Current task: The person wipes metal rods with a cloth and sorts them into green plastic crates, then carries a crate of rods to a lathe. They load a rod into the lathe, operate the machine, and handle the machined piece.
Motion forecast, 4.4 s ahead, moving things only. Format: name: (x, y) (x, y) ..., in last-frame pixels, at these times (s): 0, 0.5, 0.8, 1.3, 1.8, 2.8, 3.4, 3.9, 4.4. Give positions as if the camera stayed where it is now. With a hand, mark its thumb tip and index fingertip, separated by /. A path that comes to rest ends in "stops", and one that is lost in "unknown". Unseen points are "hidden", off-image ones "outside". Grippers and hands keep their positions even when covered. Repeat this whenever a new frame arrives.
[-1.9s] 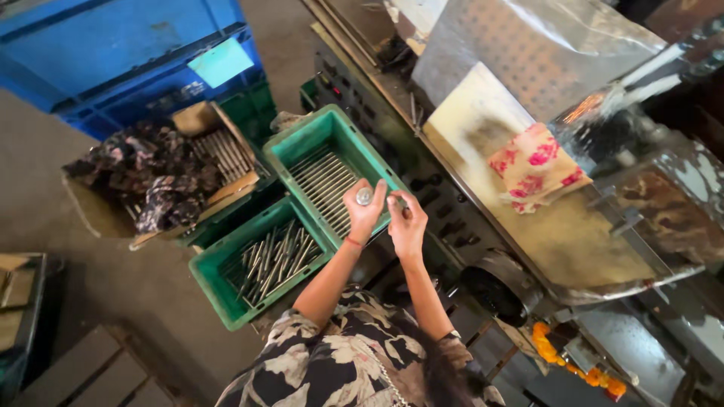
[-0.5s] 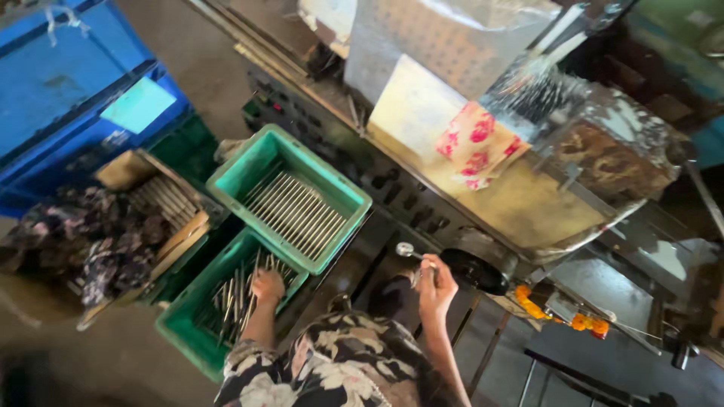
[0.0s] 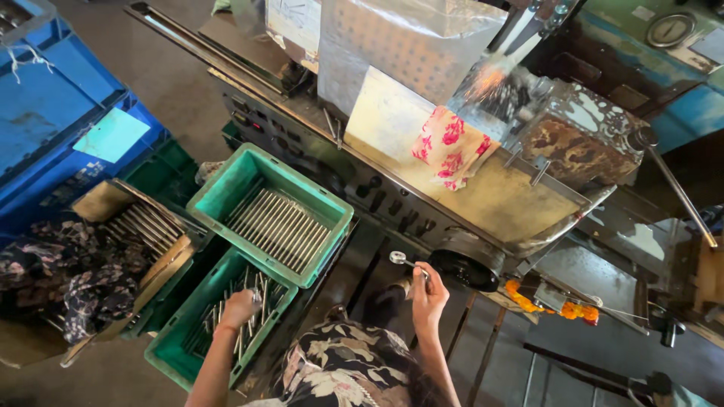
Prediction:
steel rod: (253, 298) (288, 231) (390, 232) (402, 237) (398, 238) (410, 264) (398, 274) (362, 289) (325, 285)
ring-shaped metal lathe dog: (399, 258) (397, 239) (401, 222) (407, 233) (403, 233) (431, 238) (419, 242) (384, 252) (328, 245)
small metal key wrench: (421, 271) (423, 252) (430, 237) (429, 252) (428, 250) (459, 273) (449, 266) (437, 251) hidden
left hand: (269, 301)/(262, 298) (300, 236)/(298, 243) (393, 240)/(395, 223) (413, 243)/(412, 227) (420, 243)/(413, 235) (446, 248)/(441, 245) (439, 250)/(430, 249) (383, 245)/(381, 248) (331, 238)/(330, 241)
right hand: (416, 270)/(417, 264) (416, 251)/(417, 244) (427, 238)/(422, 231) (428, 254)/(427, 246) (433, 254)/(425, 261) (445, 274)/(439, 284) (444, 270)/(443, 288) (429, 250)/(431, 263) (462, 162)/(458, 173)

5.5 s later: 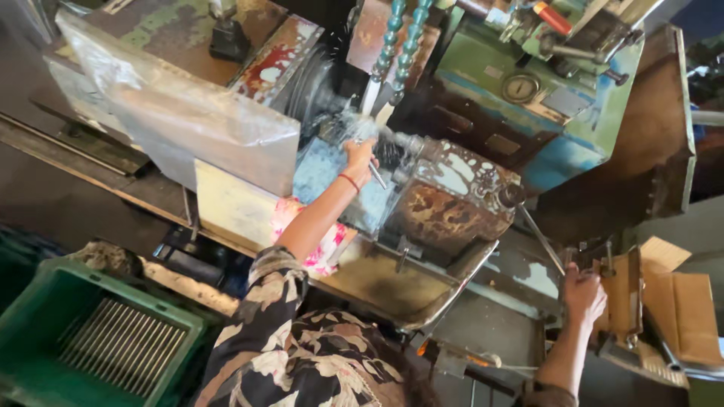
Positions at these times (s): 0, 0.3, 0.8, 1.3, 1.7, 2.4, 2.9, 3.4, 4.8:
steel rod: (372, 171) (372, 158) (370, 164) (370, 158) (373, 155) (373, 133) (366, 129) (370, 127) (376, 123)
steel rod: hidden hidden (368, 125) (368, 125) (369, 135) (380, 142) (361, 130) (362, 135) (258, 298)
ring-shaped metal lathe dog: hidden hidden hidden (348, 119) (352, 120) (357, 124) (340, 123) (341, 119) (237, 289)
left hand: (376, 131)/(361, 133) (371, 119)/(360, 122) (371, 120)/(368, 124) (371, 121)/(364, 112) (377, 121)/(371, 119) (387, 120)/(370, 114) (370, 113)/(349, 108) (367, 98)/(344, 100) (232, 268)/(235, 258)
right hand: (570, 258)/(578, 274) (576, 264)/(572, 279) (581, 267)/(577, 288) (582, 269)/(577, 290) (583, 269)/(577, 289) (593, 266)/(584, 284) (581, 270)/(574, 289) (577, 320)/(560, 331) (394, 265)/(391, 270)

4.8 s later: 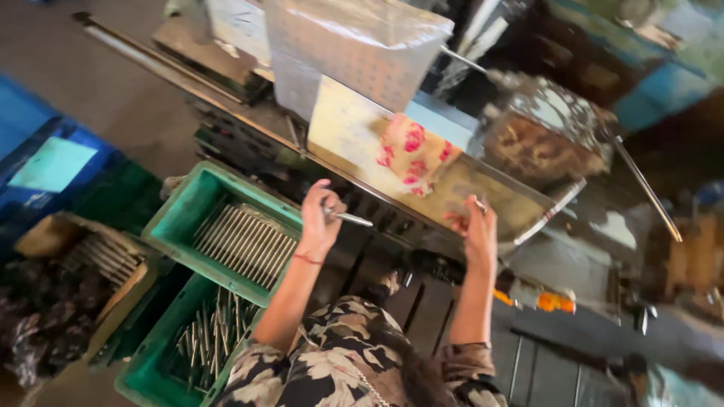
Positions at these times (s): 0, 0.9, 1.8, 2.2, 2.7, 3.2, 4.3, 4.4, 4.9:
steel rod: (348, 217) (396, 222) (414, 232) (408, 229) (385, 203) (407, 208) (294, 254) (288, 256) (237, 210)
ring-shaped metal lathe dog: (327, 210) (376, 209) (395, 226) (384, 222) (351, 202) (405, 207) (277, 234) (281, 231) (378, 220)
small metal key wrench: hidden hidden hidden hidden hidden hidden (301, 226) (319, 225) (404, 233)
small metal snap gauge: (480, 206) (525, 309) (435, 238) (433, 233) (449, 237) (519, 183) hidden hidden hidden
left hand: (326, 190)/(327, 182) (375, 187)/(373, 196) (399, 202)/(393, 209) (382, 197)/(381, 203) (346, 174)/(344, 188) (420, 214)/(406, 209) (285, 215)/(292, 234) (291, 213)/(298, 230) (251, 218)/(250, 207)
right hand: (472, 200)/(467, 207) (550, 315)/(533, 299) (428, 229)/(426, 242) (434, 235)/(435, 242) (467, 233)/(458, 239) (516, 179)/(515, 179) (304, 229)/(303, 223) (307, 223)/(307, 220) (408, 234)/(409, 229)

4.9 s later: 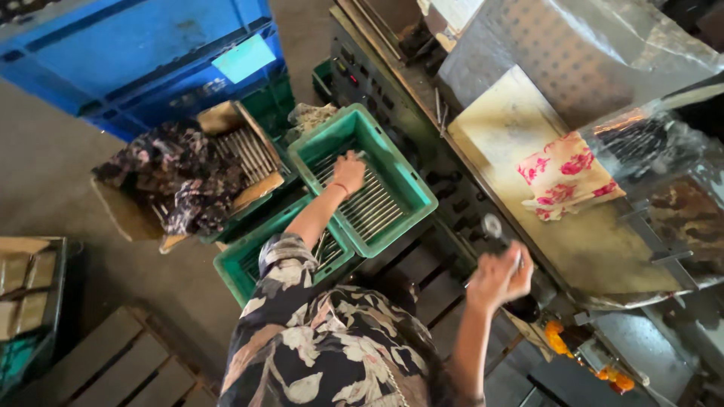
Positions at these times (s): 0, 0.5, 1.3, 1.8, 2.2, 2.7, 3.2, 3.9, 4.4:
steel rod: hidden hidden hidden hidden (334, 252) (474, 254) (536, 290) (505, 296) (545, 294)
ring-shaped metal lathe dog: (492, 226) (493, 314) (452, 265) (452, 267) (462, 269) (515, 261) (550, 292) (547, 281) (553, 286)
small metal key wrench: (512, 250) (505, 343) (472, 287) (473, 288) (484, 292) (534, 290) (566, 321) (556, 309) (561, 322)
left hand: (360, 171)/(361, 160) (359, 154)/(360, 145) (307, 243)/(300, 245) (299, 249)/(299, 250) (324, 244)/(323, 239) (480, 253)/(479, 263) (550, 303)/(555, 285) (569, 298)/(559, 295) (575, 313)/(567, 300)
right hand: (517, 252)/(518, 248) (506, 341)/(506, 339) (470, 285)/(471, 280) (468, 284)/(469, 279) (479, 289)/(480, 283) (534, 290)/(531, 281) (566, 326)/(560, 316) (553, 305)/(560, 307) (558, 320)/(561, 308)

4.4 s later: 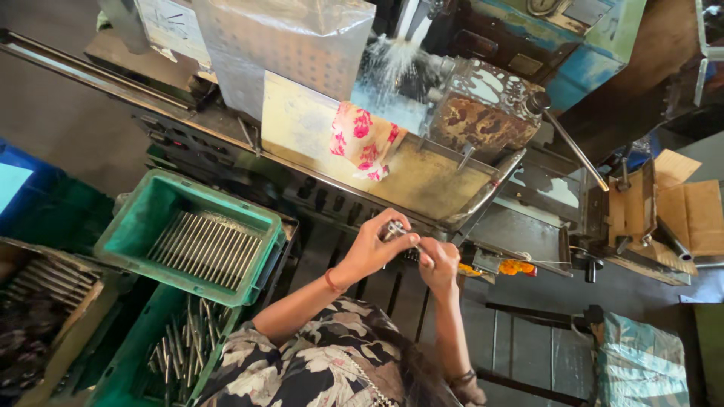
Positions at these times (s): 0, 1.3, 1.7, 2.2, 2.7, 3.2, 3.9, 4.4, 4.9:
steel rod: hidden hidden (399, 56) (393, 67) (391, 70) (387, 61) (375, 172) (297, 251) (275, 260)
steel rod: (389, 239) (387, 181) (402, 95) (399, 89) (395, 68) (398, 60) (398, 47) stops
ring-shaped metal lathe dog: hidden hidden (378, 47) (380, 52) (373, 56) (371, 53) (375, 164) (296, 233) (259, 246)
ring-shaped metal lathe dog: (395, 228) (410, 149) (399, 118) (387, 85) (377, 57) (377, 53) (377, 41) stops
long steel tailstock lever: (576, 150) (576, 150) (570, 160) (569, 165) (572, 162) (574, 162) (573, 151) stops
left hand: (415, 240)/(406, 233) (427, 142)/(423, 147) (413, 54)/(400, 51) (405, 56)/(395, 49) (402, 54)/(380, 47) (399, 45)/(383, 45) (392, 172)/(391, 164) (308, 234)/(310, 239) (274, 239)/(278, 240)
right hand: (418, 253)/(420, 240) (453, 184)/(458, 189) (595, 177)/(601, 199) (600, 190)/(597, 202) (611, 186)/(607, 197) (598, 195)/(598, 207) (410, 205)/(413, 195) (373, 250)/(369, 245) (428, 257)/(418, 245)

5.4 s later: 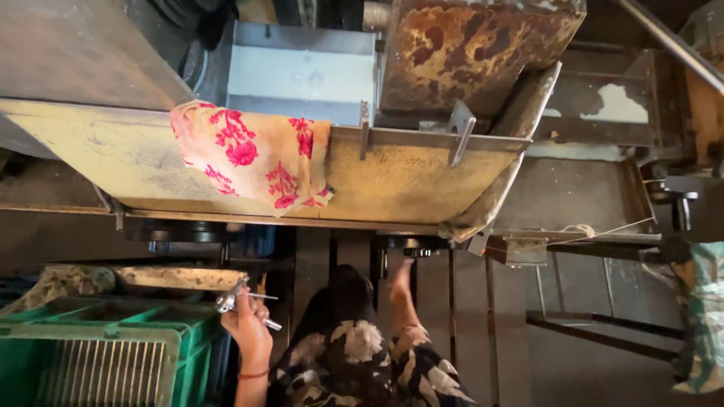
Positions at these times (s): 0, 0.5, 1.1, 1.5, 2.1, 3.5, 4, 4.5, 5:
steel rod: (252, 315) (250, 316) (258, 296) (280, 272) (255, 224) (105, 350) (105, 331) (148, 315) (93, 385)
ring-shaped metal lathe dog: (227, 301) (225, 301) (235, 278) (264, 248) (251, 216) (106, 342) (107, 322) (145, 311) (92, 382)
left hand: (241, 289)/(248, 290) (239, 289)/(246, 291) (247, 269)/(254, 275) (279, 245)/(284, 251) (264, 213)/(271, 223) (117, 332)/(123, 336) (109, 306)/(117, 311) (164, 294)/(171, 310) (88, 357)/(106, 383)
right hand: (411, 246)/(392, 250) (395, 256)/(381, 262) (443, 223)/(415, 221) (451, 230)/(453, 244) outside (496, 235)/(488, 236) (504, 232)/(493, 229) (302, 254)/(289, 253) (113, 335)/(134, 351)

